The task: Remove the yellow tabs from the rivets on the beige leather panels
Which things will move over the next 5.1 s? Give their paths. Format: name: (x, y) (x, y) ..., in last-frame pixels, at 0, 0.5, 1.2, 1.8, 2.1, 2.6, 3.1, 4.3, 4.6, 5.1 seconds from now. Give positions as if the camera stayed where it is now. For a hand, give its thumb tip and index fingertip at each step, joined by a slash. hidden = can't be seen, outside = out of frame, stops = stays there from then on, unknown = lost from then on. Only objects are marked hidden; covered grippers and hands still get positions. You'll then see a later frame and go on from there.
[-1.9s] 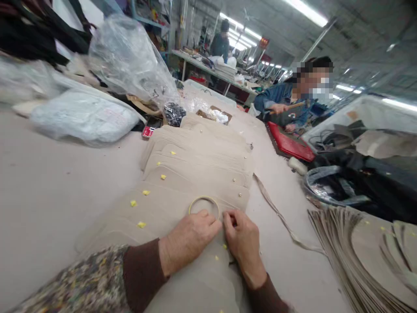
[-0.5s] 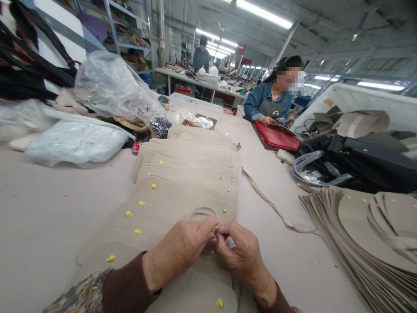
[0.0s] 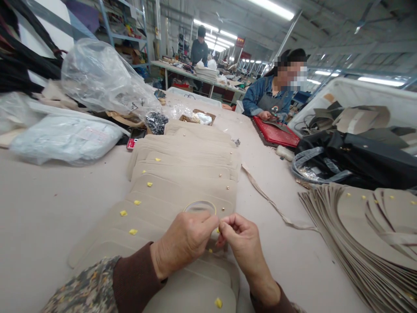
roll of yellow tape: (201, 214) (193, 203) (192, 215) (190, 216) (189, 216) (189, 215) (188, 215) (198, 218) (198, 217) (194, 208)
yellow tape tab: (218, 230) (224, 208) (222, 239) (221, 238) (221, 237) (221, 236) hidden (217, 250) stops
left hand: (214, 225)/(211, 237) (203, 215)/(204, 221) (203, 229)/(203, 235) (204, 230)/(203, 235) (204, 230)/(203, 233) (204, 230)/(203, 232) (204, 228)/(202, 232) (210, 237)/(220, 220) (207, 232)/(209, 238) (204, 222)/(206, 228)
right hand: (218, 222)/(220, 230) (226, 206)/(226, 210) (222, 236)/(226, 248) (220, 237)/(221, 246) (220, 235)/(222, 245) (220, 235)/(224, 236) (221, 238)/(220, 244) (220, 234)/(213, 236) (224, 235)/(217, 240) (228, 219)/(228, 225)

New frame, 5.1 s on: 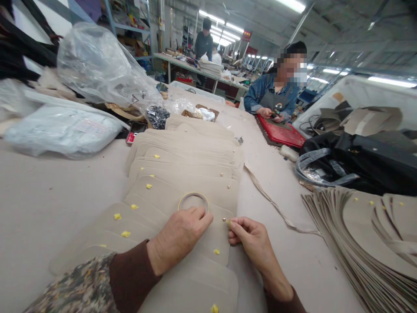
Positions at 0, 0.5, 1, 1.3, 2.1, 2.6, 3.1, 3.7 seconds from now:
roll of yellow tape: (194, 207) (193, 207) (192, 207) (192, 207) (199, 216) (205, 210) (200, 201) (198, 202)
yellow tape tab: (229, 223) (222, 218) (223, 219) (222, 214) (221, 226) (220, 234) stops
left hand: (204, 222)/(206, 229) (203, 226)/(204, 230) (200, 224)/(203, 229) (199, 225)/(202, 229) (212, 231)/(220, 220) (217, 225)/(217, 236) (212, 221)/(209, 225) (211, 221)/(209, 225)
right hand: (229, 220)/(229, 225) (224, 219)/(223, 225) (228, 224)/(224, 225) (225, 218)/(223, 224) (220, 230)/(212, 233) (226, 219)/(224, 223) (228, 217)/(227, 222) (229, 219)/(230, 221)

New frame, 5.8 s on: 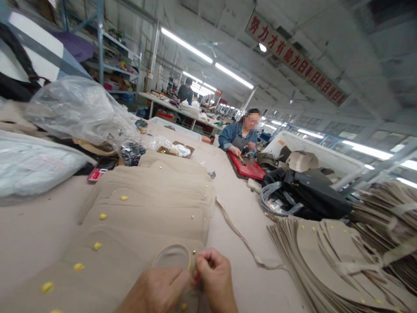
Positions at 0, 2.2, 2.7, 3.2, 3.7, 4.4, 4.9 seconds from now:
roll of yellow tape: (172, 262) (168, 256) (161, 265) (163, 259) (167, 239) (165, 241) (164, 245)
yellow tape tab: hidden hidden (176, 274) (183, 259) (188, 249) stops
left hand: (180, 282)/(182, 294) (171, 272)/(179, 280) (179, 279)/(188, 253) (173, 268)/(175, 278) (177, 260)/(176, 263) (175, 260)/(174, 264) (171, 260)/(174, 265)
right hand: (194, 262)/(194, 268) (188, 275)/(187, 281) (186, 276)/(176, 281) (184, 269)/(182, 276) (194, 251)/(192, 260) (197, 248)/(199, 244) (192, 251)/(189, 256)

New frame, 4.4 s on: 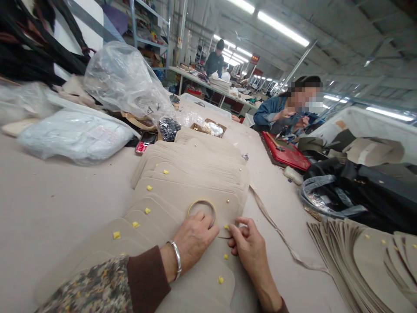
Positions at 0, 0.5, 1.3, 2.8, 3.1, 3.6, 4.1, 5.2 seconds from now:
roll of yellow tape: (201, 214) (201, 217) (207, 222) (201, 215) (203, 217) (199, 207) (204, 221) (197, 210)
yellow tape tab: (226, 227) (224, 226) hidden (228, 257) (228, 257) (228, 257) (228, 257) hidden
yellow tape tab: hidden hidden (222, 234) (228, 219) (226, 219) (229, 227) (230, 230) (221, 262)
left hand: (211, 232)/(210, 235) (208, 232)/(211, 237) (220, 240)/(230, 221) (209, 234)/(211, 239) (209, 237)/(211, 241) (206, 224)/(213, 225) (208, 243)/(212, 247) (204, 228)/(211, 231)
right hand: (231, 227)/(233, 223) (228, 229)/(223, 232) (228, 239)/(219, 237) (233, 224)/(231, 226) (230, 220)/(225, 222) (235, 225)/(232, 226) (237, 228)/(243, 218) (239, 215)/(238, 214)

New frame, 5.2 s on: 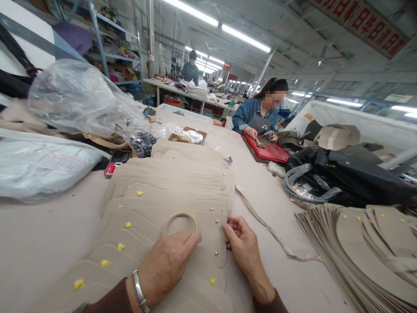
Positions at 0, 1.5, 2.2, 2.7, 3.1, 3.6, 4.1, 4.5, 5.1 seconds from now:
roll of yellow tape: (180, 229) (187, 240) (186, 240) (185, 242) (188, 241) (192, 240) (195, 237) (191, 238) (193, 227)
yellow tape tab: hidden (221, 253) (214, 257) (215, 258) (215, 265) (215, 273) stops
yellow tape tab: hidden hidden hidden hidden hidden (208, 250) (212, 245) (214, 242) (217, 237)
left hand: (191, 247)/(199, 248) (201, 260)/(202, 267) (200, 259)/(201, 263) (199, 258)/(201, 263) unknown
right hand: (226, 224)/(226, 221) (222, 249)/(222, 256) (219, 256)/(219, 253) (220, 259)/(217, 266) (220, 255)/(215, 259) (219, 255)/(217, 260) (216, 256)/(208, 262) (214, 251)/(213, 259) (219, 237)/(218, 243)

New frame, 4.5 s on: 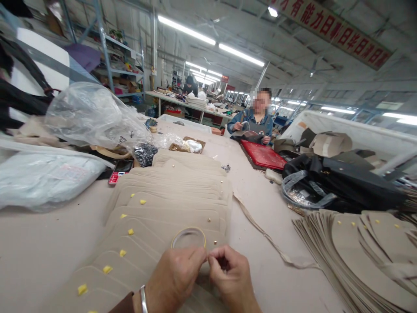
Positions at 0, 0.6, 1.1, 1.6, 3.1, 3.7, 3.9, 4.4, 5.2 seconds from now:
roll of yellow tape: (189, 243) (191, 234) (190, 233) (189, 235) (185, 219) (186, 234) (186, 236) (188, 238) (179, 245)
yellow tape tab: (211, 246) (214, 243) (213, 239) (214, 243) (213, 243) (208, 284) (208, 284) (208, 284) hidden
left hand: (201, 259)/(202, 273) (203, 254)/(203, 256) (200, 255)/(202, 258) (201, 255)/(202, 257) (186, 239)/(198, 240) (193, 253)/(198, 257) (195, 250)/(208, 240) (198, 256)/(206, 246) (186, 264)/(189, 271)
right hand: (211, 256)/(209, 264) (216, 243)/(216, 250) (216, 241)/(215, 249) (215, 241)/(216, 249) (219, 237)/(212, 238) (224, 237)/(216, 231) (216, 245)/(209, 240) (210, 254)/(201, 262) (209, 248)/(209, 254)

